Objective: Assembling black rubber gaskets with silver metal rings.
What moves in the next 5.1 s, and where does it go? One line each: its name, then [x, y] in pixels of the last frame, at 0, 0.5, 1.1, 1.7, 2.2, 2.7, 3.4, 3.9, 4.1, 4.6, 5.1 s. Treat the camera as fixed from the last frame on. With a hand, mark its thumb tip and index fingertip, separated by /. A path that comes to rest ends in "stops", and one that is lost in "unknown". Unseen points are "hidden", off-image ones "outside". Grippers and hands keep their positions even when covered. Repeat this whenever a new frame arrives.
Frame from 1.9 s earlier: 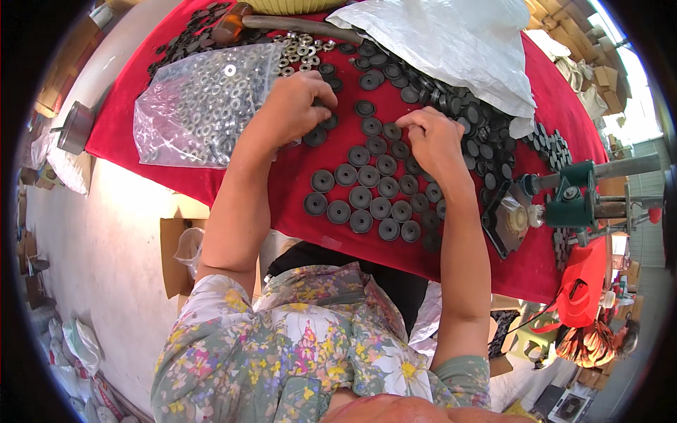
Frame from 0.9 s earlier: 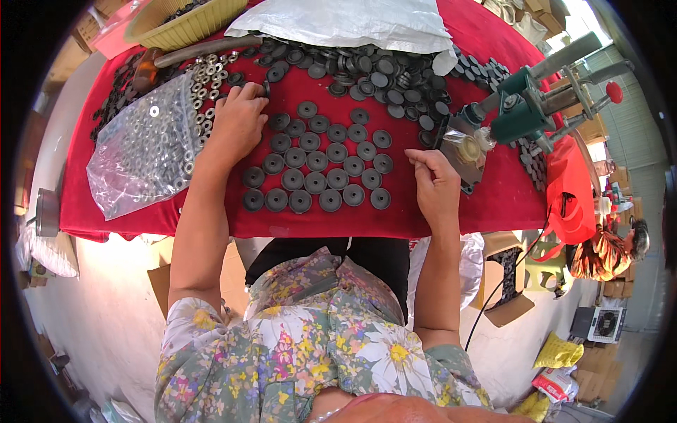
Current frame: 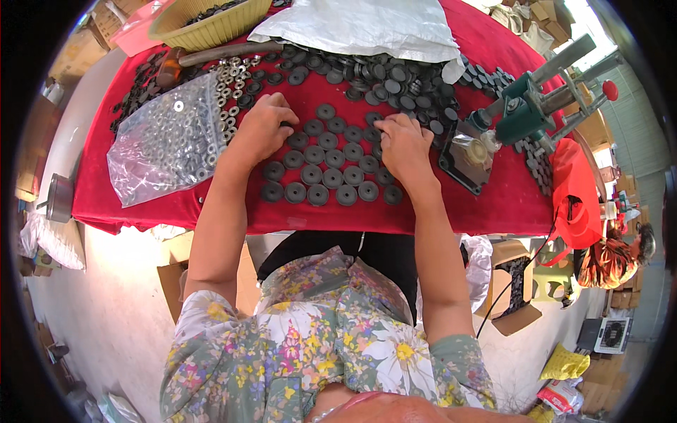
black rubber gasket: hidden hidden hidden hidden hidden [415, 117] [411, 122] [408, 148] [406, 160] [406, 167] [406, 167]
left hand: [288, 131]/[293, 121] [325, 150]/[319, 128] [386, 213]/[394, 172] [383, 216]/[395, 178] [384, 224]/[394, 186] [382, 225]/[392, 187] unknown
right hand: [387, 137]/[380, 127] [414, 157]/[410, 141] [426, 163]/[422, 152] [417, 121]/[414, 114] [414, 103]/[415, 102] [425, 114]/[423, 115] [408, 126]/[408, 119] [419, 134]/[421, 132] [410, 157]/[413, 155] [389, 116]/[391, 113] [385, 111]/[385, 100]

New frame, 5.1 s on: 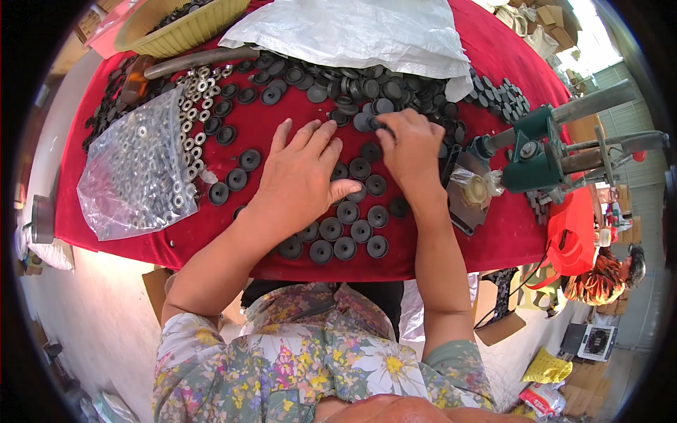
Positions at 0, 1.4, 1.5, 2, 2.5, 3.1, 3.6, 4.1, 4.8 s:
left hand: [356, 187]/[333, 140] [314, 129]/[296, 97] [315, 129]/[297, 97] [316, 121]/[311, 100] [328, 160]/[330, 142] [327, 151]/[328, 135] [325, 142]/[332, 123] [326, 162]/[337, 143] [334, 152]/[339, 139]
right hand: [380, 134]/[380, 121] [400, 121]/[407, 110] [399, 122]/[406, 111] [358, 136]/[363, 123] [402, 116]/[406, 107] [394, 108]/[397, 102] [354, 156]/[354, 151] [403, 112]/[407, 104] [403, 123]/[405, 118]

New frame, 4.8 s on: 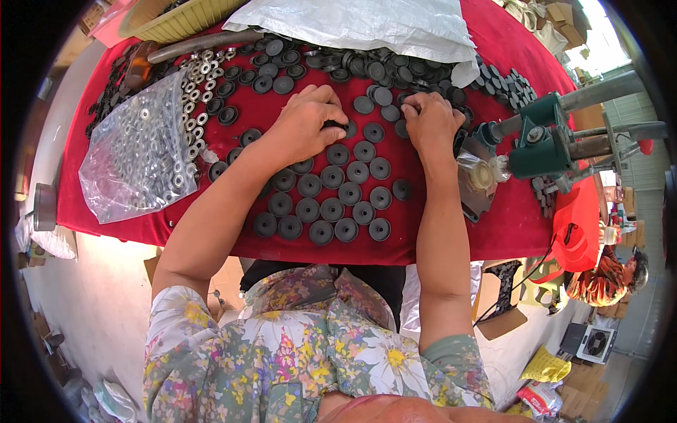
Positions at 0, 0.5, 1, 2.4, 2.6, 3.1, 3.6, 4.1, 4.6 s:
left hand: [335, 135]/[340, 121] [325, 98]/[329, 88] [268, 137]/[285, 130] [342, 162]/[337, 124] [339, 155]/[332, 122] [288, 93]/[285, 78] [319, 150]/[317, 108] [320, 155]/[321, 111] [288, 96]/[286, 68]
right hand: [406, 108]/[408, 103] [349, 130]/[351, 124] [378, 98]/[372, 86] [396, 125]/[399, 117] [372, 136]/[374, 130] [353, 136]/[351, 128] [402, 181]/[402, 167] [402, 195]/[407, 176] [404, 203]/[417, 181]

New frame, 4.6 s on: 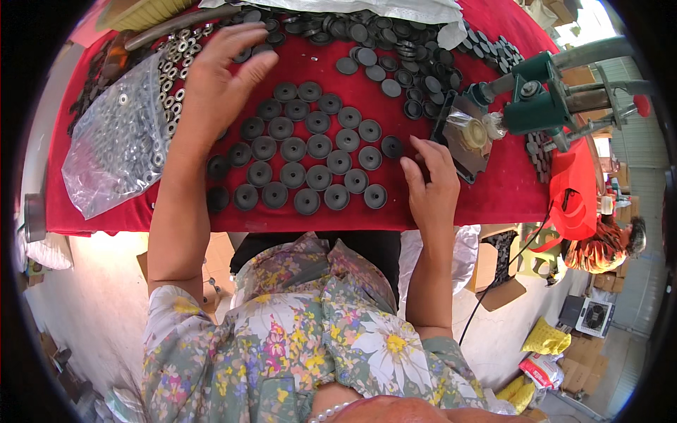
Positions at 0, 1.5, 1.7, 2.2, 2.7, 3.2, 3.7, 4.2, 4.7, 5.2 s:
black rubber gasket: hidden hidden hidden hidden hidden hidden hidden hidden [391, 87] [368, 102]
left hand: [269, 57]/[266, 31] [257, 185]/[224, 145] [213, 108]/[204, 83] [217, 83]/[211, 66] [242, 64]/[237, 49] [242, 91]/[251, 76] [279, 73]/[290, 56] [317, 87]/[327, 75] [314, 129]/[314, 104] [313, 128]/[314, 107]
right hand: [397, 164]/[409, 141] [352, 185]/[364, 154] [355, 182]/[368, 154] [360, 182]/[370, 159] [364, 184]/[372, 164] [367, 181]/[374, 163] [362, 181]/[371, 163] [378, 175]/[386, 158] [385, 95]/[394, 85] [394, 92]/[396, 90]

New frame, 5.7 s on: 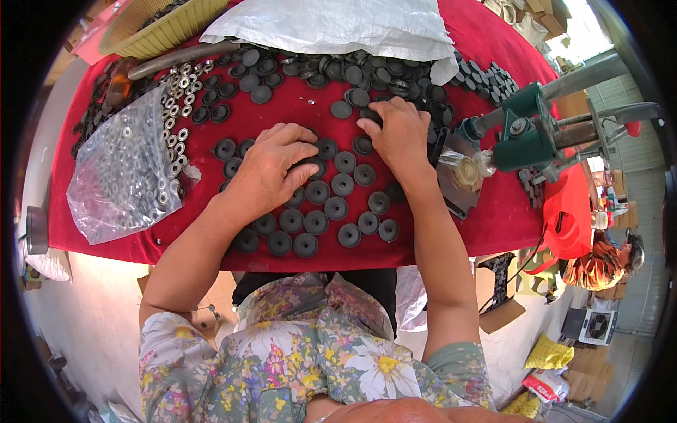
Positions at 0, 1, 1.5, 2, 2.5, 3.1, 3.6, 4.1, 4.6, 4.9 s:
black rubber gasket: hidden hidden hidden hidden hidden [388, 96] [383, 100] [378, 113] [343, 122] hidden
left hand: [313, 169]/[312, 152] [311, 165]/[310, 141] [312, 174]/[303, 126] [313, 177]/[301, 134] stops
right hand: [368, 120]/[373, 110] [350, 121]/[354, 120] [362, 103]/[364, 95] [368, 107]/[371, 94] [364, 110]/[369, 93] [370, 108]/[391, 95] [384, 103]/[375, 91] [381, 111]/[385, 99] [344, 122]/[350, 120] [334, 120]/[335, 112]

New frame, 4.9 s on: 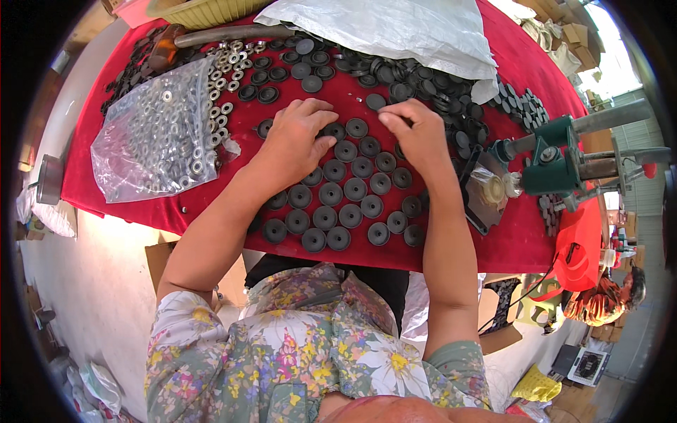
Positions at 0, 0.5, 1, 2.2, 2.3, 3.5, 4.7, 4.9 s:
black rubber gasket: hidden hidden [402, 91] [390, 121] [390, 121] [355, 138] stops
left hand: [324, 141]/[331, 114] [355, 188]/[354, 144] [353, 172]/[347, 134] [351, 171]/[345, 134] [350, 171]/[344, 134] [347, 173]/[348, 135] [285, 244]/[269, 171] [292, 251]/[263, 179]
right hand: [378, 121]/[379, 113] [410, 100]/[410, 96] [398, 93]/[406, 80] [393, 128]/[383, 110] [393, 128]/[383, 110] [407, 135]/[404, 125] [419, 155]/[426, 138] [397, 199]/[411, 167]

